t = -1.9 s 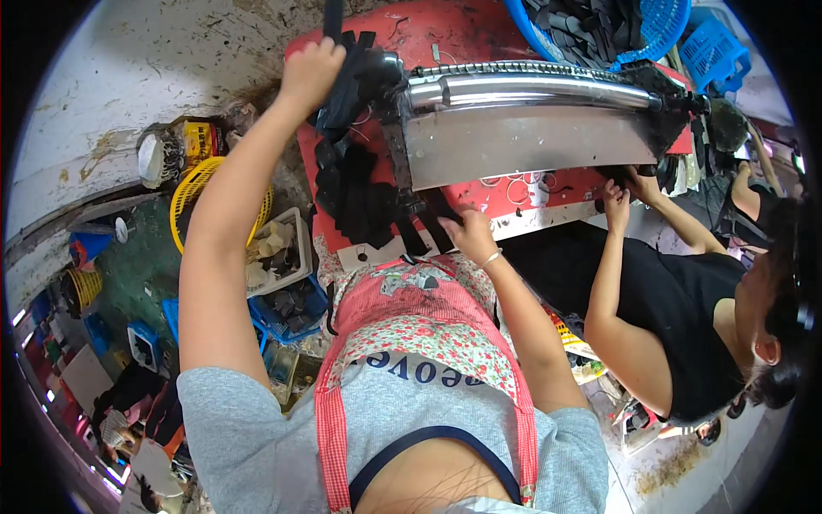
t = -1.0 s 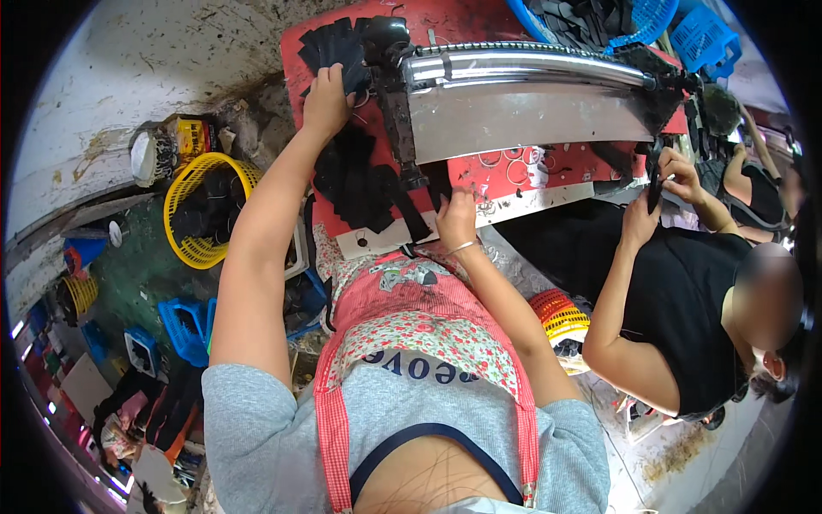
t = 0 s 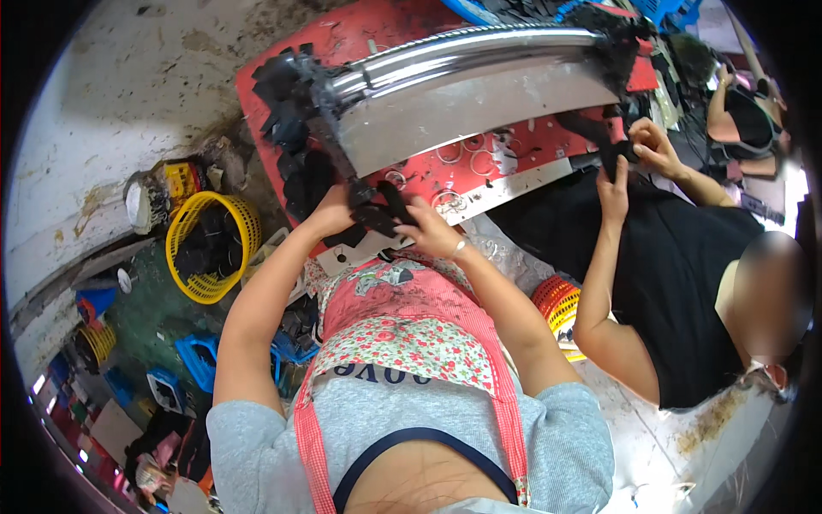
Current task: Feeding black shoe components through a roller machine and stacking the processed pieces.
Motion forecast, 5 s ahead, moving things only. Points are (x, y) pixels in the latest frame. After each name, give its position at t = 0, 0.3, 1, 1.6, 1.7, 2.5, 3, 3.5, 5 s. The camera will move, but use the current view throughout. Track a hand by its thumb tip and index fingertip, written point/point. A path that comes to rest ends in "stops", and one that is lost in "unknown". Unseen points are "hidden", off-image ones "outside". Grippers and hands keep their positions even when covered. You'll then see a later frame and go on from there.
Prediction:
small bunch of black strips: (388, 211) (392, 218) (407, 213) (411, 159) (432, 159) (446, 141) (441, 138) (462, 96) (441, 142)
left hand: (369, 208)/(370, 195) (340, 217)/(378, 216) (378, 244)/(421, 190) (398, 135)/(363, 110) (380, 121)/(347, 74) (395, 39)/(399, 35) (403, 65)/(410, 57) (393, 58)/(396, 51) (398, 67)/(399, 61)
right hand: (399, 230)/(401, 218) (400, 227)/(402, 220) (408, 233)/(425, 222) (437, 179)/(424, 161) (455, 169)/(448, 152) (468, 145)/(479, 151) (464, 140)/(478, 142) (471, 109)/(496, 82) (467, 135)/(480, 145)

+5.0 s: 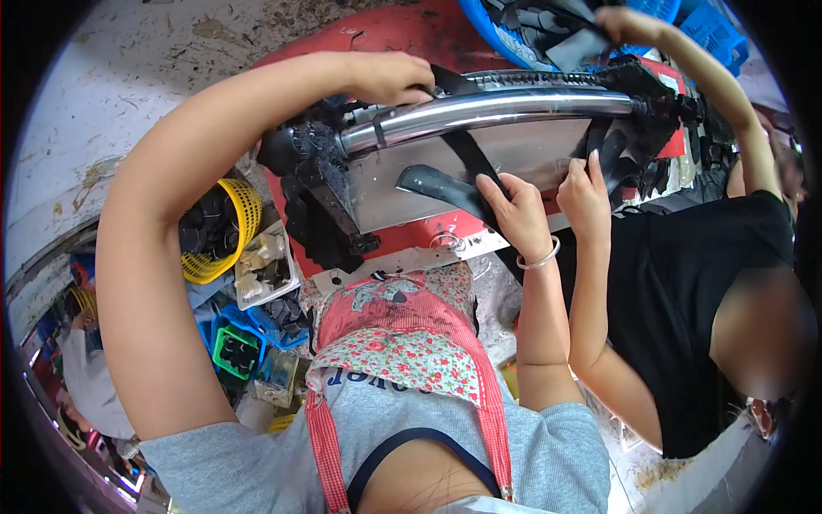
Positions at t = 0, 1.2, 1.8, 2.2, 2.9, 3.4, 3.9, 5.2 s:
fanned stack of black strips: (287, 93) (287, 93) (287, 93) (287, 93) (303, 101) (301, 94) (284, 97) (236, 167)
small bunch of black strips: (452, 188) (467, 152) (429, 72) (305, 18) hidden hidden hidden hidden
white rubber band: hidden hidden hidden (442, 242) (335, 139) (320, 122) (311, 116) hidden
left hand: (421, 101)/(423, 93) (408, 86)/(418, 83) (394, 70)/(382, 62) (296, 47)/(313, 27) (313, 123)/(297, 118) (325, 108)/(313, 118) (309, 106)/(311, 114) (264, 178)/(259, 181)
right hand: (479, 184)/(490, 192) (477, 162)/(494, 149) (471, 212)/(477, 207) (454, 244)/(454, 244) (322, 137)/(348, 132) (315, 117)/(319, 125) (308, 109)/(311, 117) (261, 145)/(253, 165)

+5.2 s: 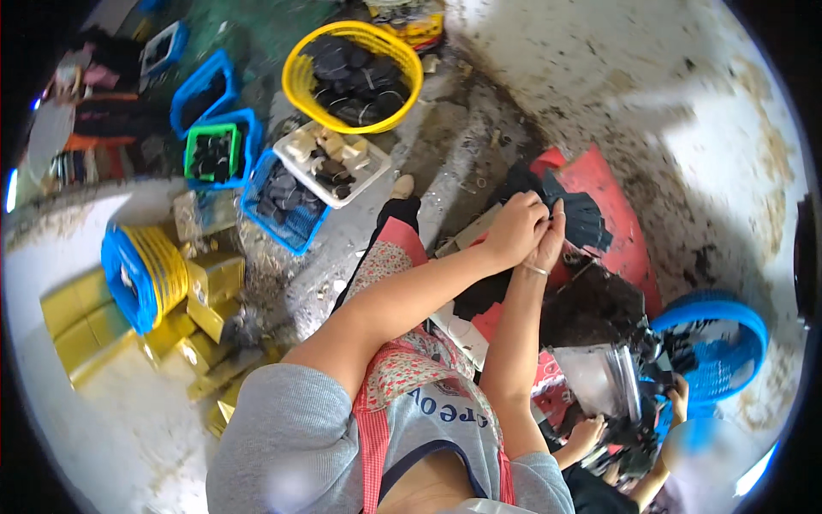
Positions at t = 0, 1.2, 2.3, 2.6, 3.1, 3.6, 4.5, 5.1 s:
fanned stack of black strips: (569, 212) (357, 176) hidden hidden hidden hidden hidden hidden
loose pile of black strips: hidden hidden (503, 265) (491, 267) (485, 348) (505, 334) (500, 318) (573, 391)
left hand: (544, 225)/(540, 219) (315, 228)/(317, 231) (467, 268)/(461, 253) (484, 256)/(474, 260) (456, 338)/(479, 312) (473, 296)/(498, 266) (442, 317)/(464, 298) (459, 365)/(477, 343)
right hand: (562, 204)/(545, 201) (361, 173)/(365, 175) (499, 289)/(505, 295) (474, 258)/(473, 262) (443, 330)/(447, 324) (474, 327)/(500, 323) (464, 320)/(475, 315) (494, 387)/(511, 370)

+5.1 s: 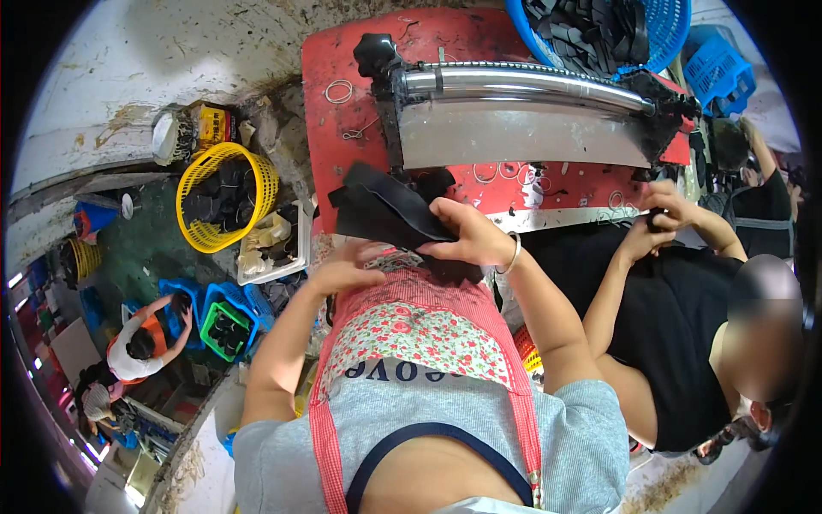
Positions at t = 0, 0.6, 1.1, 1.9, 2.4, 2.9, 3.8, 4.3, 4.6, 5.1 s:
bunch of wide black strips: (401, 216) (393, 203) (377, 213) (485, 159) (488, 165) (486, 168) (487, 165) (484, 158) (477, 66) (492, 50)
left hand: (381, 269)/(388, 238) (355, 188)/(398, 180) (411, 207)/(407, 197) (449, 194)/(446, 174) (495, 80)/(491, 76) (505, 72)/(484, 71) (508, 66)/(478, 68) (513, 63)/(484, 69) (518, 56)/(488, 67) (483, 62)/(486, 53)
right hand: (424, 254)/(426, 225) (428, 207)/(420, 214) (458, 199)/(431, 199) (522, 175)/(522, 169) (527, 172)/(528, 168) (532, 171)/(534, 172) (537, 154)/(539, 162) (529, 155)/(532, 157) (531, 152)/(533, 156) (549, 102)/(581, 84)

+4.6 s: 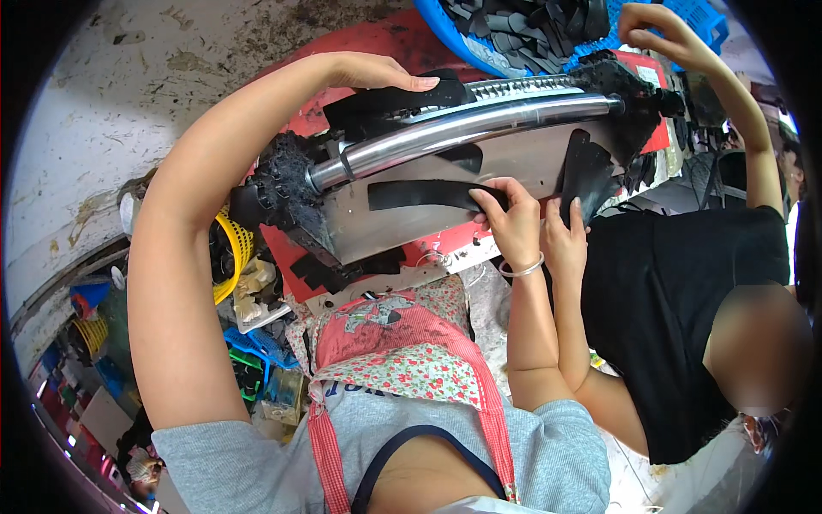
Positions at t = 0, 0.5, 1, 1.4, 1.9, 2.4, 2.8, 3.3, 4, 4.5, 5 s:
bunch of wide black strips: (398, 103) (408, 86) (411, 246) (426, 225) (436, 204) (424, 213) (423, 211) (427, 208) (389, 103) (385, 105) (293, 82)
left hand: (441, 85)/(415, 93) (400, 105)/(405, 86) (414, 232)/(395, 207) (428, 98)/(409, 89) (417, 111)/(407, 100) (429, 118)/(410, 107) (430, 111)/(408, 102) (436, 106)/(407, 99) (431, 101)/(405, 98) (417, 115)/(405, 108) (315, 89)/(311, 71)
right hand: (478, 189)/(481, 191) (484, 146)/(520, 117) (449, 230)/(448, 208) (477, 199)/(472, 193) (487, 189)/(487, 199) (474, 194)/(476, 194) (473, 199)/(478, 193) (486, 185)/(495, 177) (477, 201)/(485, 201) (472, 180)/(478, 169) (342, 282)/(362, 262)

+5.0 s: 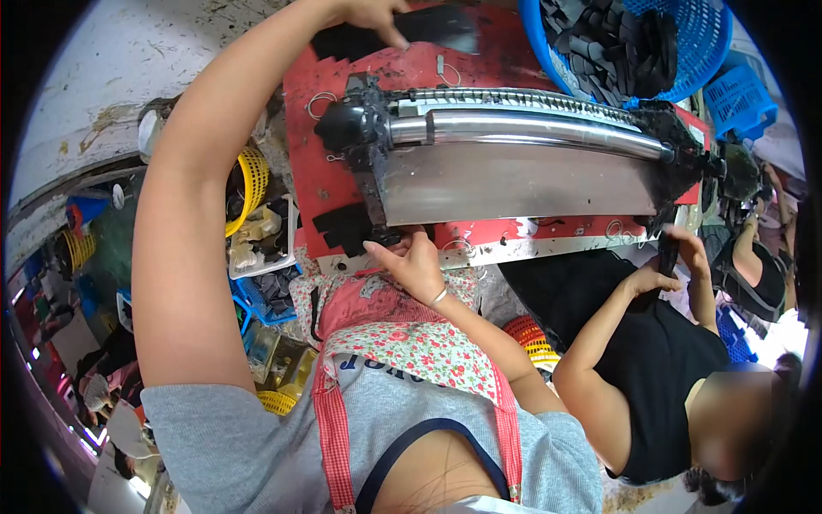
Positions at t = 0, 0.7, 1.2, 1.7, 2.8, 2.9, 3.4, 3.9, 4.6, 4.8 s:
loose pile of black strips: (360, 229) (371, 223) (370, 220) stops
bunch of wide black strips: (396, 32) (324, 115) stops
bunch of wide black strips: hidden hidden hidden hidden (390, 289) (381, 292) (413, 261) (482, 194) (476, 200) (485, 202)
left hand: (400, 49)/(398, 31) (359, 184)/(349, 162) (355, 217)/(346, 196) (350, 231)/(337, 206) (376, 289)/(378, 268) (356, 286)/(360, 270) (400, 248)/(401, 233) (459, 196)/(446, 165) (499, 92)/(490, 85) (501, 94)/(484, 86)
right hand: (370, 247)/(392, 233) (408, 228)/(405, 209) (398, 230)/(396, 206) (396, 226)/(395, 218) (410, 301)/(404, 279) (410, 301)/(403, 280) (445, 277)/(434, 258) (519, 211)/(515, 207) (527, 196)/(531, 196) (534, 202)/(537, 209)

